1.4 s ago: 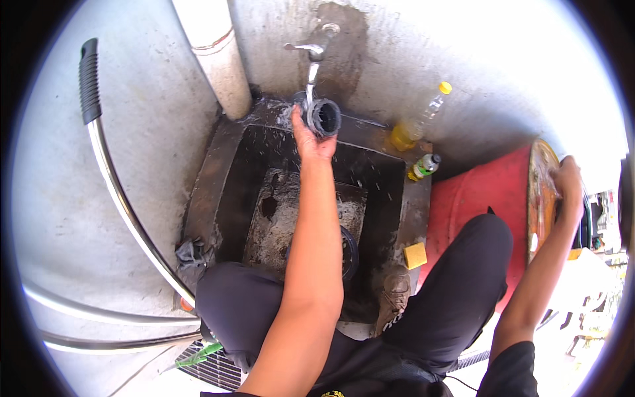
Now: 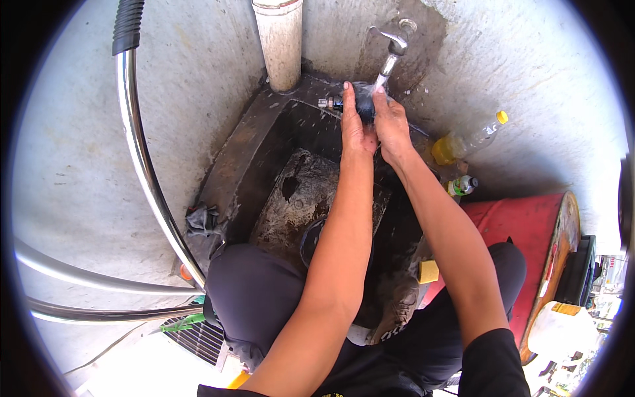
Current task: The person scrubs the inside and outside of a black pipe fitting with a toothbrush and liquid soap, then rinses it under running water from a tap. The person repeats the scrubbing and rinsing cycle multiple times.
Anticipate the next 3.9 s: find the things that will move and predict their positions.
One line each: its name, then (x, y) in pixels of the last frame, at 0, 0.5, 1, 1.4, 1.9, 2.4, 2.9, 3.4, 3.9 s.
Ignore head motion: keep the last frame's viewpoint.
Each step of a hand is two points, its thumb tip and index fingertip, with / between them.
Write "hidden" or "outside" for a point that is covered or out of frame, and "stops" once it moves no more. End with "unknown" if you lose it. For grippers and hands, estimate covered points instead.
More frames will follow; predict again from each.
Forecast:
black pipe fitting: (361, 104) (360, 103) (365, 98) (367, 101) (370, 105) (376, 100) (378, 104) (370, 102) (372, 106)
left hand: (347, 85)/(367, 87) (318, 97)/(346, 90) (342, 94)/(361, 94) (350, 80)/(352, 89) (360, 74)/(359, 81) (337, 82)/(361, 83) (353, 76)/(369, 88) (374, 87)/(366, 84) (342, 90)/(355, 87)
right hand: (377, 88)/(365, 100) (381, 87)/(369, 97) (366, 94)/(377, 83) (374, 89)/(386, 92) (380, 88)/(368, 102) (379, 91)/(385, 95) (383, 107)/(378, 98) (390, 86)/(376, 96) (387, 91)/(374, 97)

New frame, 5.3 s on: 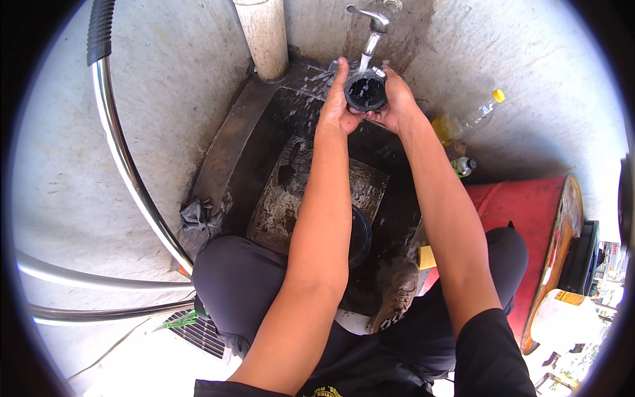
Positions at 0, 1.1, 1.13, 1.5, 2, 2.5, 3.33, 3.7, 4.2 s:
black pipe fitting: (364, 89) (336, 92) (338, 92) (352, 85) (346, 86) (345, 83) (356, 81) (357, 91) (349, 87)
left hand: (339, 58)/(367, 72) (320, 72)/(338, 78) (321, 72)/(338, 78) (335, 65)/(355, 69) (327, 82)/(351, 78) (318, 79)/(339, 72) (330, 77)/(352, 75) (326, 73)/(350, 70) (316, 75)/(342, 72)
right hand: (382, 68)/(363, 78) (351, 130)/(337, 100) (353, 131)/(339, 102) (380, 117)/(367, 96) (388, 82)/(386, 85) (366, 73)/(360, 78) (350, 88)/(367, 67) (362, 77)/(366, 75) (381, 61)/(384, 54)

